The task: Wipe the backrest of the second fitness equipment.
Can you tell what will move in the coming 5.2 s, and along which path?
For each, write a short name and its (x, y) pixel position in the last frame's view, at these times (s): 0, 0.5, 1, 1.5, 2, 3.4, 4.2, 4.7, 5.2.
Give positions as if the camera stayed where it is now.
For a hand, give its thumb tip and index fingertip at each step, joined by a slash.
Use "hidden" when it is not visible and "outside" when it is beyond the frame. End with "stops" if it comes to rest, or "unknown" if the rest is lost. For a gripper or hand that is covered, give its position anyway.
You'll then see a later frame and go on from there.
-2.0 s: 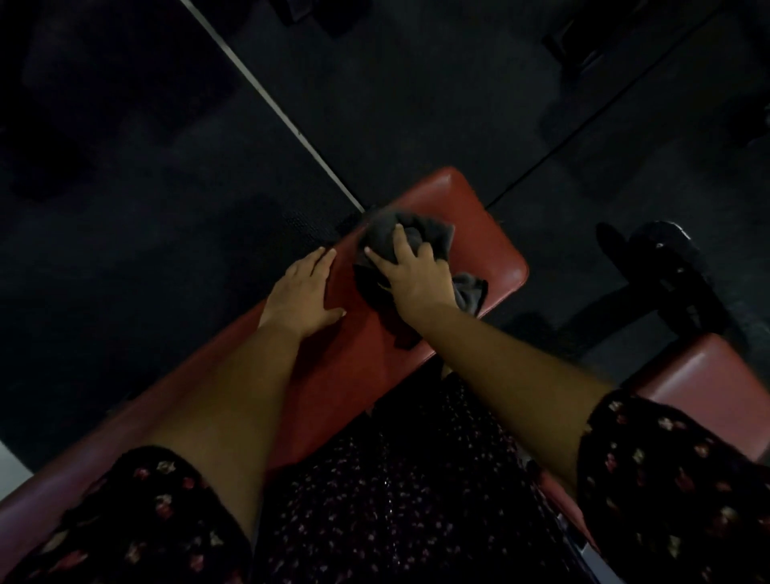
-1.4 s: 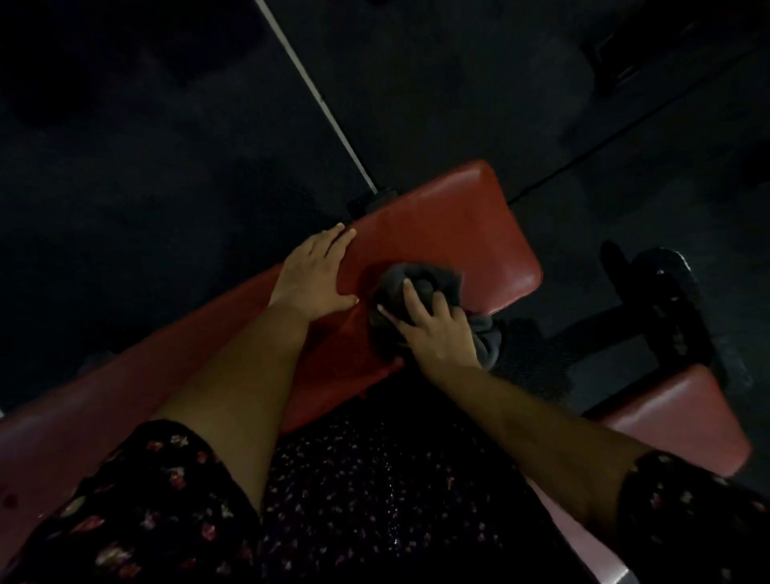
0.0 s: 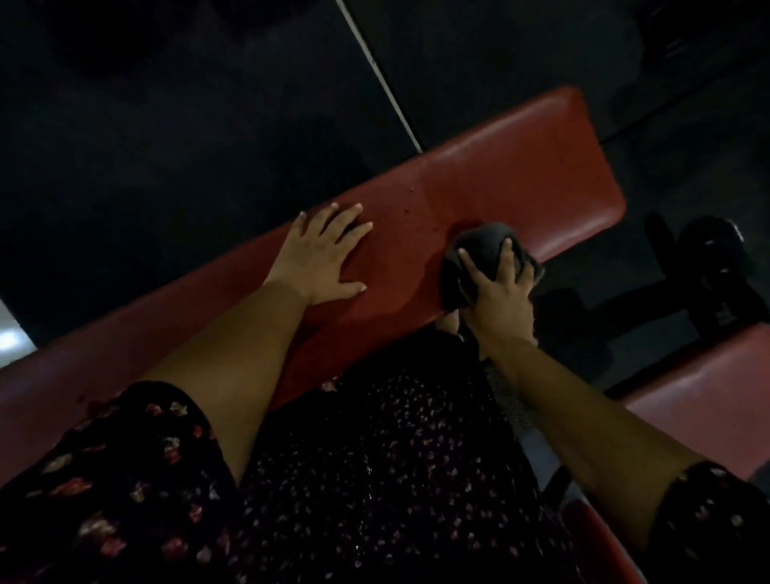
dark grey and yellow cleaning cloth: (491, 267) (451, 208) (457, 267) (427, 250) (394, 255) (397, 352) (318, 264) (358, 359) (272, 269)
left hand: (365, 285)/(366, 218) (359, 297)/(351, 229) (362, 293)/(352, 233) (333, 292)/(309, 241) (324, 294)/(306, 242) (269, 343)/(241, 285) (263, 348)/(232, 288) (243, 363)/(195, 306) (234, 390)/(189, 322)
right hand: (466, 301)/(463, 249) (436, 215)/(425, 172) (429, 281)/(423, 248) (399, 252)/(393, 219) (362, 264)/(357, 234) (372, 376)/(360, 340) (302, 286)/(279, 256) (354, 392)/(324, 368) (257, 290)/(233, 265)

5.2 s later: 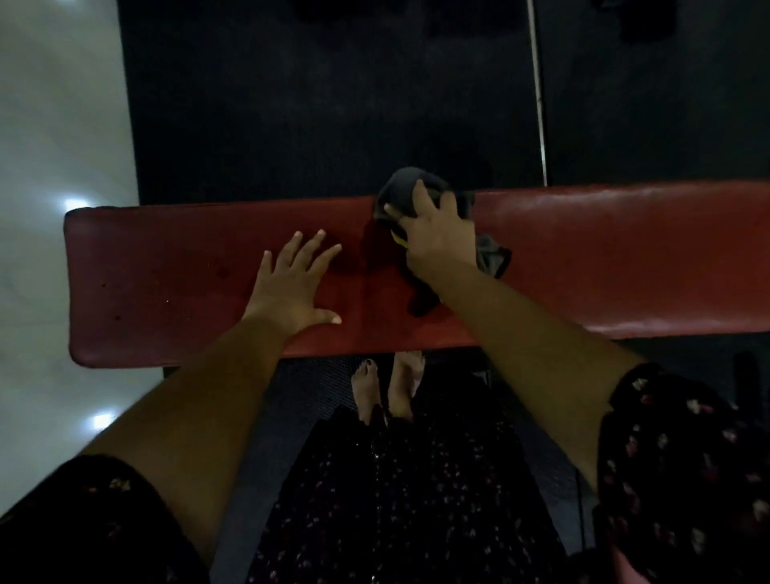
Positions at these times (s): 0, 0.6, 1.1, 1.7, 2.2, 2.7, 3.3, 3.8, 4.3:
dark grey and yellow cleaning cloth: (428, 226) (423, 302) (392, 231) (365, 279) (319, 292) (301, 281) (281, 332) (246, 228) (235, 338)
left hand: (340, 318)/(334, 239) (335, 327)/(323, 261) (326, 327)/(321, 260) (262, 352)/(251, 276) (219, 362)/(188, 281) (208, 363)/(176, 286) (174, 367)/(147, 306) (173, 367)/(131, 298) (172, 358)/(122, 296)
right hand: (407, 238)/(396, 207) (406, 332)/(384, 308) (367, 257)/(347, 230) (340, 295)/(327, 269) (294, 315)/(281, 286) (287, 295)/(271, 265) (266, 368)/(243, 334) (241, 244)/(214, 218) (229, 377)/(203, 353)

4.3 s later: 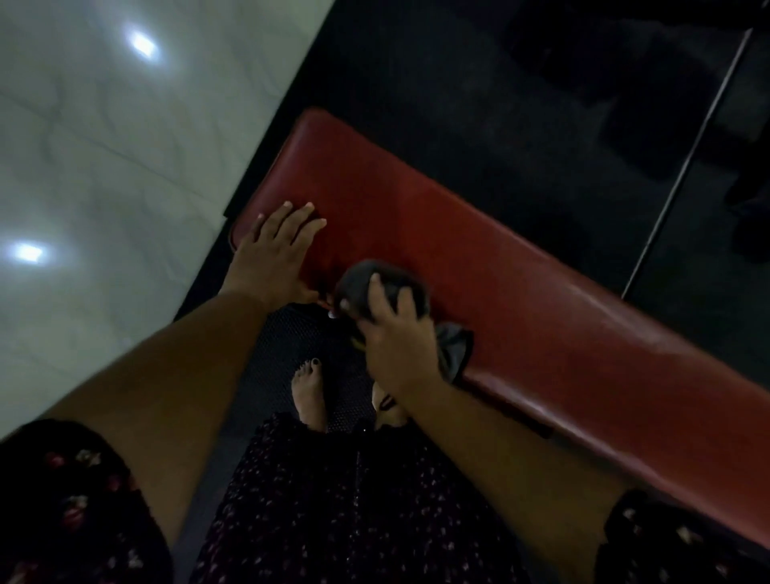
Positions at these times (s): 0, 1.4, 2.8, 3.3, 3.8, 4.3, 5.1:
dark grey and yellow cleaning cloth: (391, 313) (369, 224) (344, 146) (256, 206) (342, 115) (475, 198) (560, 252)
left hand: (320, 295)/(317, 215) (268, 258)/(232, 220) (309, 289)/(260, 250) (341, 305)/(309, 263) (351, 268)/(303, 202) (389, 244)/(356, 171) (476, 282)/(495, 208)
right hand: (365, 344)/(353, 309) (352, 238)/(330, 215) (332, 172)/(295, 142) (259, 234)/(229, 246) (333, 124)/(323, 97) (458, 205)/(451, 182) (533, 241)/(527, 224)

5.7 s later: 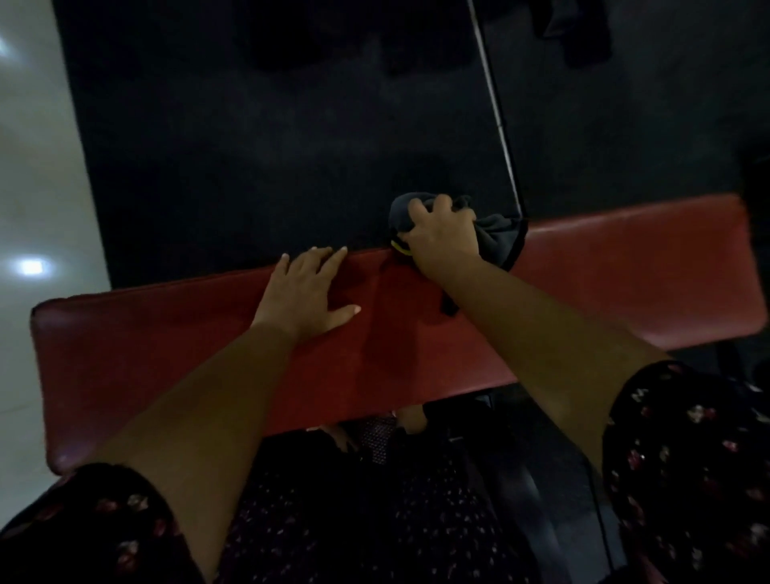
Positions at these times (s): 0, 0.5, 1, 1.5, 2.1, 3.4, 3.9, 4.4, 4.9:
dark grey and yellow cleaning cloth: (451, 232) (571, 219) (674, 212) (746, 206) (742, 236) (642, 373) (609, 374) (555, 383) (506, 397)
left hand: (359, 301)/(339, 238) (474, 290)/(476, 220) (553, 288)/(583, 236) (637, 282)/(686, 215) (630, 293)/(717, 235) (602, 314)/(667, 311) (574, 336)/(633, 328) (519, 343)/(566, 331) (468, 358)/(517, 341)
right hand: (417, 244)/(414, 222) (537, 229)/(523, 211) (639, 213)/(616, 196) (704, 209)/(694, 186) (752, 237)/(741, 208) (653, 365)/(667, 361) (611, 368)/(640, 363) (558, 374)/(589, 371) (508, 383)/(548, 380)

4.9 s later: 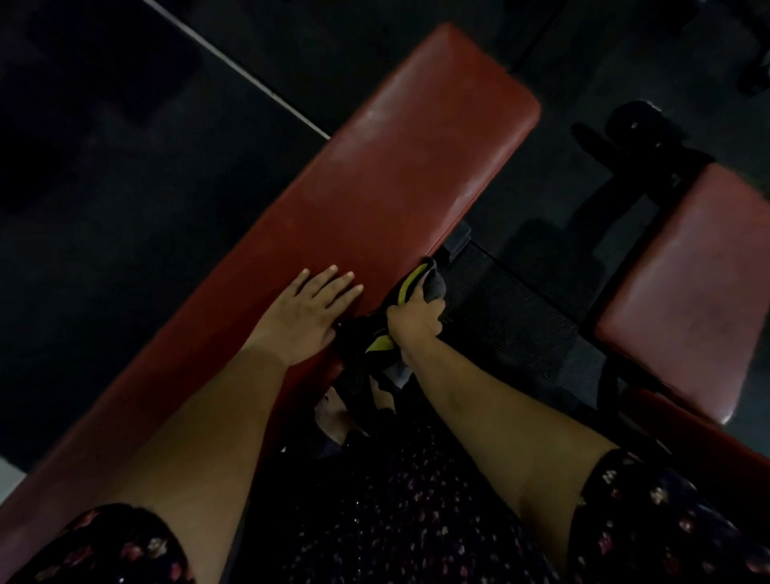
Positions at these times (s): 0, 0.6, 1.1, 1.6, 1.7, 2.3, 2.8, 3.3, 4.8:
dark grey and yellow cleaning cloth: (401, 318) (380, 370) (329, 417) (256, 508) (235, 536) outside outside outside outside
left hand: (338, 317)/(357, 274) (326, 352)/(330, 310) (225, 445)/(214, 402) (169, 540)/(158, 496) (154, 559)/(143, 516) outside outside outside outside
right hand: (391, 307)/(424, 278) (361, 362)/(383, 322) (318, 410)/(354, 374) (237, 504)/(282, 464) (216, 529)/(262, 489) outside outside outside outside

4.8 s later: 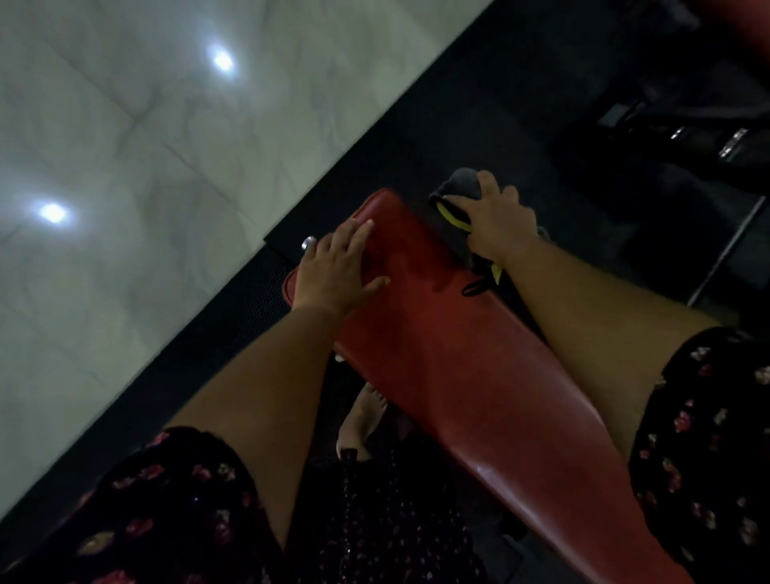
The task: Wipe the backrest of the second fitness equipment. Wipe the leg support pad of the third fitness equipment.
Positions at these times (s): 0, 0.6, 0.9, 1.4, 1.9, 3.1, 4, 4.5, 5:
dark grey and yellow cleaning cloth: (476, 220) (735, 225) outside hidden outside outside outside outside outside
left hand: (390, 270)/(369, 208) (559, 224)/(610, 123) outside outside outside outside outside outside outside
right hand: (477, 233)/(452, 195) (737, 234)/(707, 166) outside unknown

